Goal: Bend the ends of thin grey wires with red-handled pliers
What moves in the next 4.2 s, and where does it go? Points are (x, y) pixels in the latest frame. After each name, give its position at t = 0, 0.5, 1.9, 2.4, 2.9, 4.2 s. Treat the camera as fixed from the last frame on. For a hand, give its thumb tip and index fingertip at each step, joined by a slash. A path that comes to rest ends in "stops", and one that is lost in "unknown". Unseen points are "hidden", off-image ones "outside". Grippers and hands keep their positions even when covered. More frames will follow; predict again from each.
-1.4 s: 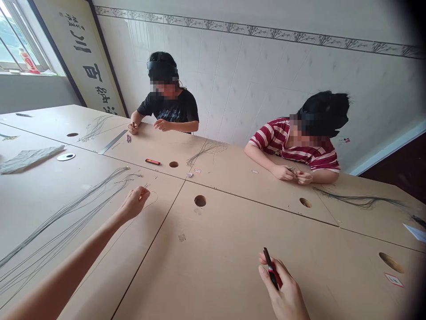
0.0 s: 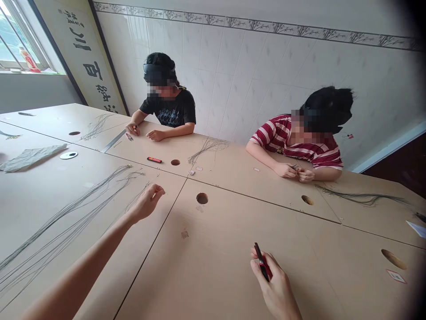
red-handled pliers: (262, 263) (219, 252) (275, 226) (322, 203) (302, 206) (255, 196)
thin grey wire: (106, 233) (197, 231) (201, 257) (261, 251) (247, 282) (243, 247)
left hand: (163, 192)/(162, 197) (192, 220)/(186, 228) unknown
right hand: (252, 259)/(249, 256) (207, 236)/(204, 242) (270, 206)/(270, 209) (319, 184)/(319, 191) (289, 200)/(289, 203) (242, 195)/(241, 200)

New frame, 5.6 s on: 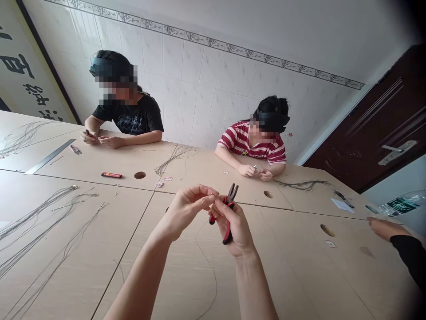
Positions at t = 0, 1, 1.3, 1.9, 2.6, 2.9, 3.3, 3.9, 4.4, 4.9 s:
red-handled pliers: (225, 212) (228, 212) (229, 212) (233, 212) (236, 211) (244, 209) (239, 211) (235, 214) (240, 216) (237, 217)
left hand: (217, 196)/(218, 201) (211, 200)/(218, 202) (210, 203)/(218, 202) (211, 197)/(215, 204) (217, 204)/(220, 212) (214, 195)/(218, 197) (222, 200)/(226, 200) (215, 204)/(225, 193) (218, 208)/(220, 216) (219, 208)/(215, 219)
right hand: (217, 198)/(216, 207) (219, 198)/(221, 207) (219, 197)/(219, 207) (220, 199)/(219, 208) (225, 196)/(223, 207) (229, 197)/(229, 202) (225, 198)/(224, 205) (223, 203)/(223, 215) (226, 208)/(225, 218) (219, 214)/(222, 222)

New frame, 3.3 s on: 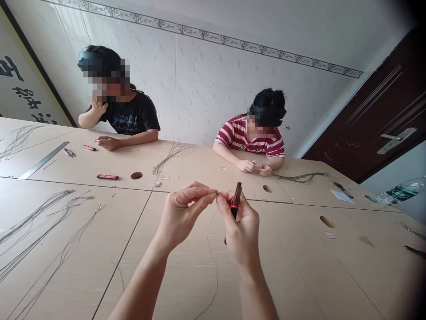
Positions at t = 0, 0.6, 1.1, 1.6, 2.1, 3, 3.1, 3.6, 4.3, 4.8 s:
thin grey wire: (214, 259) (213, 264) (214, 265) (212, 265) stops
left hand: (216, 198)/(220, 198) (209, 203)/(220, 191) (213, 206)/(215, 214) (213, 207)/(210, 218) (210, 204)/(204, 215) (208, 201)/(204, 210) (208, 201)/(204, 209) (207, 200)/(206, 208) (208, 203)/(207, 213) (205, 200)/(207, 206)
right hand: (219, 196)/(219, 203) (217, 201)/(218, 213) (220, 206)/(221, 217) (214, 213)/(218, 220) (214, 210)/(216, 210) (217, 205)/(218, 206) (218, 205)/(218, 208) (216, 206)/(218, 215) stops

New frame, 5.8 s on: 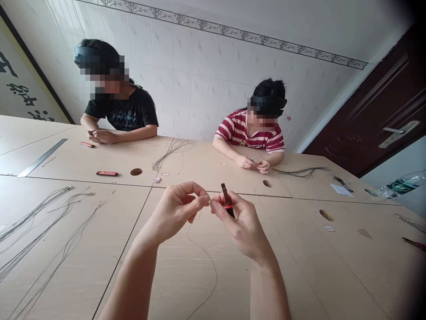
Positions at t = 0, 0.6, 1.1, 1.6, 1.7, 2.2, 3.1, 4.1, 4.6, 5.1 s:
right hand: (213, 200)/(216, 212) (215, 202)/(222, 215) (217, 203)/(222, 215) (216, 203)/(221, 215) (217, 203)/(221, 214) (216, 202)/(220, 214) (217, 203)/(222, 216) (215, 205)/(223, 218) (214, 205)/(220, 216) (212, 204)/(218, 215)

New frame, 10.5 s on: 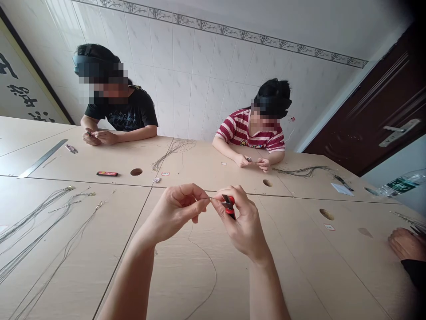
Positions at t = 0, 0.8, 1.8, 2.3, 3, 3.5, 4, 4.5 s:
red-handled pliers: (228, 206) (225, 208) (241, 202) (236, 205) (249, 205) (226, 204) (214, 210) (215, 222)
thin grey wire: (210, 259) (210, 258) (213, 263) hidden hidden (188, 263) (169, 267) (166, 238)
left hand: (209, 200)/(206, 207) (204, 199)/(203, 206) (221, 212)/(224, 227) (223, 223)/(220, 271) (218, 220)/(210, 252) (194, 196)/(187, 225) (141, 175)/(143, 197) (131, 163)/(156, 159)
right hand: (217, 203)/(216, 207) (215, 204)/(215, 211) (225, 194)/(227, 202) (237, 185)/(236, 189) (249, 185)/(252, 187) (224, 187)/(226, 191) (207, 194)/(207, 202) (200, 209)/(201, 223)

